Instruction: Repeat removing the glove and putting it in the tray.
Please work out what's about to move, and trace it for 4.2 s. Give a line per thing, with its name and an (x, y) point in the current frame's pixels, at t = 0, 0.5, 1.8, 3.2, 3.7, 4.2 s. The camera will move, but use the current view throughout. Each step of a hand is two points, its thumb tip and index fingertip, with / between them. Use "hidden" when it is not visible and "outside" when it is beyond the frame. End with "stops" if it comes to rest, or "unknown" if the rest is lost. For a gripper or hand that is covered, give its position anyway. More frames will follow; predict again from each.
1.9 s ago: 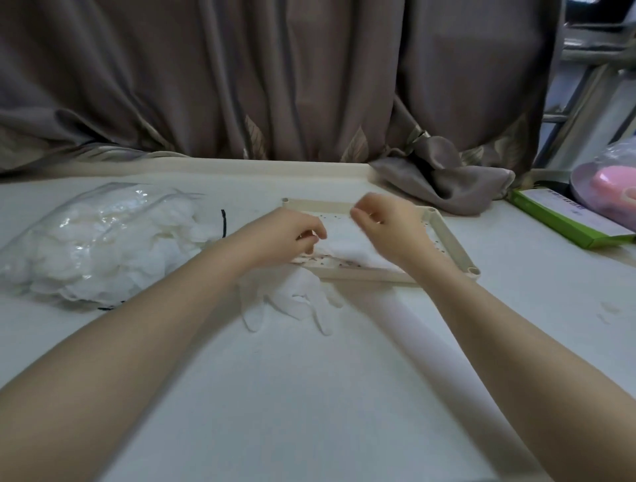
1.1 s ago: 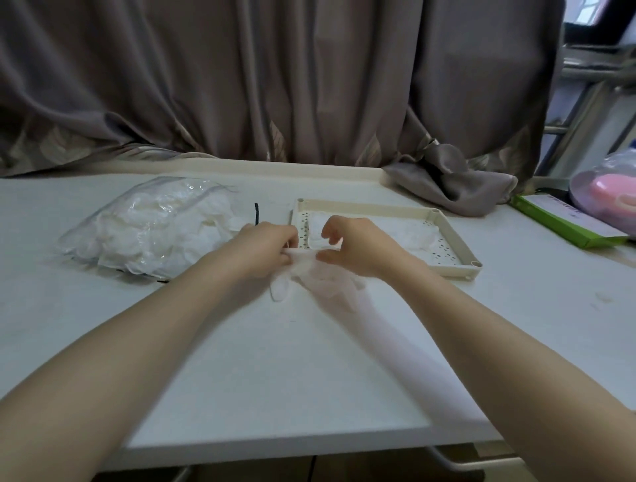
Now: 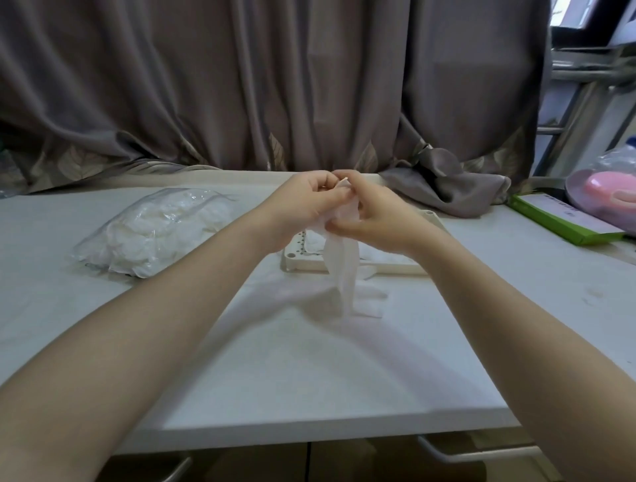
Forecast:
thin white glove: (342, 248) (385, 215) (363, 235) (294, 224) stops
thin white glove: hidden hidden hidden hidden (239, 268) (265, 230)
left hand: (353, 189)/(346, 200) (359, 159)/(359, 172) (365, 238)/(351, 242) (209, 218)/(220, 211) (242, 240)/(255, 236) (232, 231)/(242, 215)
right hand: (326, 226)/(321, 184) (405, 196)/(393, 200) (365, 249)/(362, 235) (248, 249)/(235, 240) (248, 266)/(256, 272) (308, 189)/(300, 199)

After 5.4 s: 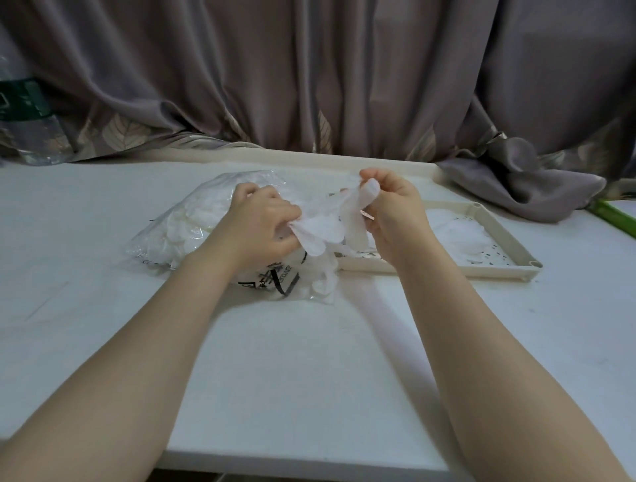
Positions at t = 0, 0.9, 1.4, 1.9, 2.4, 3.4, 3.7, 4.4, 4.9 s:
thin white glove: (333, 219) (414, 154) (480, 209) (528, 208) (527, 214) (427, 226) (427, 231) (438, 241) (438, 241)
left hand: (300, 230)/(284, 234) (353, 156)/(361, 156) (432, 119)/(445, 156) (389, 143)/(402, 165) (391, 148)/(403, 157) (359, 209)/(368, 212) (410, 239)/(393, 218) (325, 184)/(343, 184) (328, 264)/(315, 242)
right hand: (360, 190)/(358, 178) (461, 155)/(444, 143) (445, 156)/(436, 150) (505, 211)/(447, 203) (511, 213)/(453, 214) (454, 220)/(461, 191) (400, 254)/(405, 209) (386, 198)/(373, 200) (319, 248)/(321, 258)

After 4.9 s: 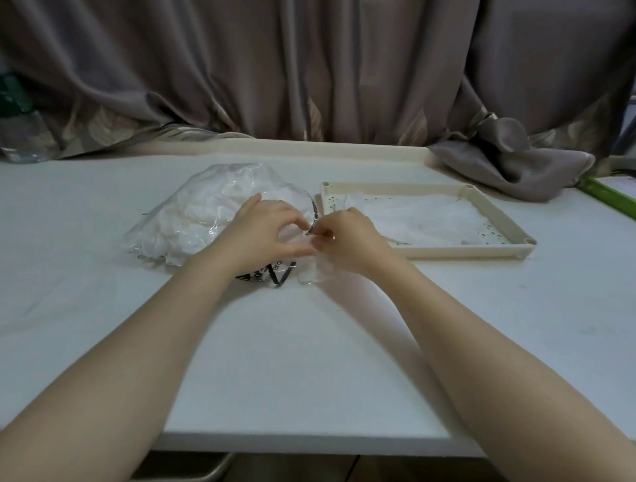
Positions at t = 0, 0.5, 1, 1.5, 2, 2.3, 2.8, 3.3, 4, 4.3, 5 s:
thin white glove: (306, 244) (329, 218) (355, 225) (411, 215) (456, 228) (500, 205) (514, 170) (484, 134) (447, 207) (423, 212) (424, 218)
left hand: (323, 250)/(309, 228) (294, 217)/(286, 217) (290, 221)/(289, 217) (347, 223)/(354, 203) (394, 175)/(400, 176) (400, 160)/(413, 167) (435, 153)/(434, 157) (391, 121)/(400, 124) (384, 207)/(370, 216) (402, 216)/(380, 220) (330, 168)/(344, 173)
right hand: (313, 235)/(315, 245) (370, 182)/(366, 193) (404, 168)/(418, 180) (440, 152)/(449, 153) (393, 182)/(379, 148) (452, 177)/(422, 182) (448, 179)/(443, 188) (483, 138)/(462, 138) (436, 204)/(433, 222) (401, 227)/(401, 214) (382, 182)/(375, 181)

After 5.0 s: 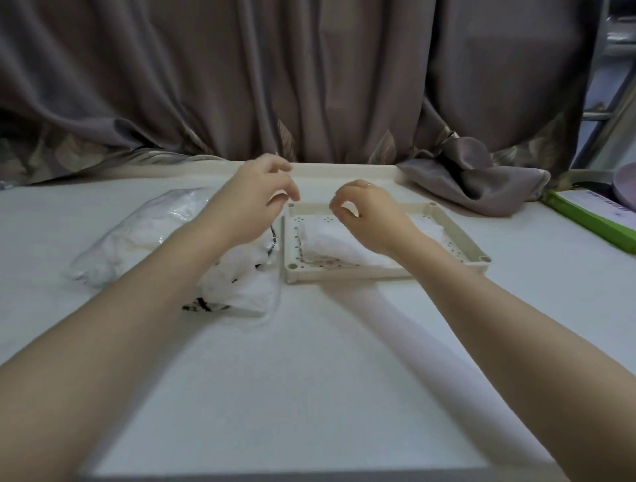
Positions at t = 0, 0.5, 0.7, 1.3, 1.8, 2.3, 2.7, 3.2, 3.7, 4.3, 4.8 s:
thin white glove: hidden hidden (235, 288) (263, 242) (257, 246) (359, 274) (368, 251) (395, 247) (387, 227) (367, 236) (393, 237)
left hand: (280, 193)/(295, 197) (245, 262)/(252, 237) (248, 280)/(257, 259) (255, 230)/(246, 239) (296, 171)/(299, 183) (324, 221)/(323, 211) (328, 199)/(336, 189) (360, 215)/(362, 218) (350, 229)/(355, 209) (362, 250)/(344, 232) (329, 189)/(338, 179)
right hand: (334, 206)/(330, 204) (247, 287)/(247, 267) (259, 268)/(261, 271) (339, 208)/(339, 221) (347, 181)/(338, 190) (350, 213)/(356, 224) (383, 245)/(368, 225) (417, 229)/(407, 242) (408, 202)/(417, 206) (359, 259)/(367, 223) (348, 215)/(352, 198)

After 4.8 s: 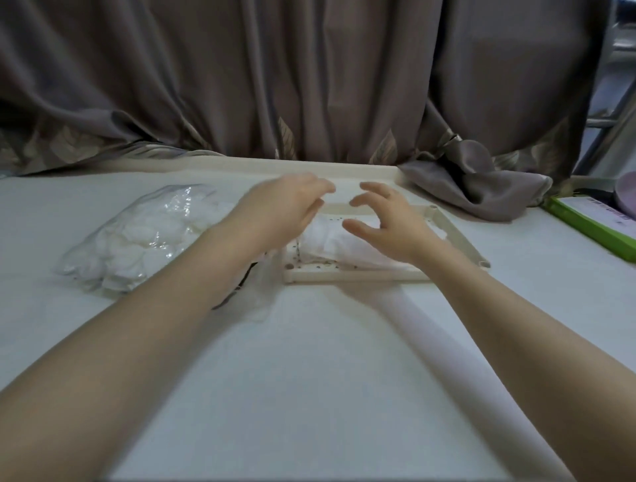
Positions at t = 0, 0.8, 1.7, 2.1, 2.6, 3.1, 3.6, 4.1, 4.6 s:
thin white glove: hidden (231, 257) (275, 246) (334, 256) (326, 278) (396, 209) (393, 217) (388, 236) (383, 238)
left hand: (324, 193)/(334, 182) (228, 276)/(231, 240) (233, 234)/(232, 233) (287, 245)/(300, 245) (343, 227)/(343, 238) (365, 178)/(367, 181) (346, 196)/(360, 199) (361, 237)/(329, 249) (351, 253)/(328, 226)
right hand: (343, 219)/(348, 201) (264, 253)/(260, 255) (339, 199)/(345, 221) (386, 196)/(373, 217) (324, 246)/(326, 223) (421, 193)/(409, 191) (434, 207)/(420, 202) (405, 246)/(415, 259) (401, 256)/(419, 233)

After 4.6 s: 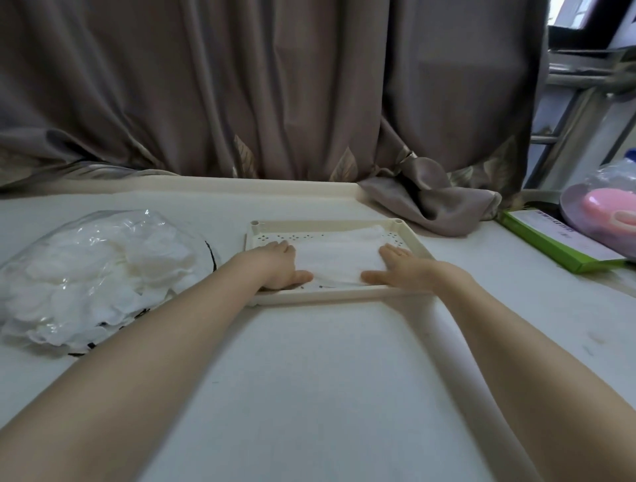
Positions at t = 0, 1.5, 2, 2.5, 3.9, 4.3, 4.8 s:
thin white glove: (338, 258) (282, 292) stops
thin white glove: hidden (174, 272) (169, 274) (153, 265) (220, 239) (251, 241) (251, 297)
left hand: (309, 274)/(288, 245) (160, 276)/(166, 241) (161, 276)/(157, 257) (164, 269)/(162, 269) (141, 275)/(156, 280) (137, 269)/(151, 237) (251, 200)/(248, 211)
right hand: (360, 275)/(380, 249) (175, 259)/(194, 246) (181, 257)/(181, 258) (183, 236)/(180, 244) (272, 200)/(268, 198) (299, 177)/(299, 170) (268, 213)/(250, 228)

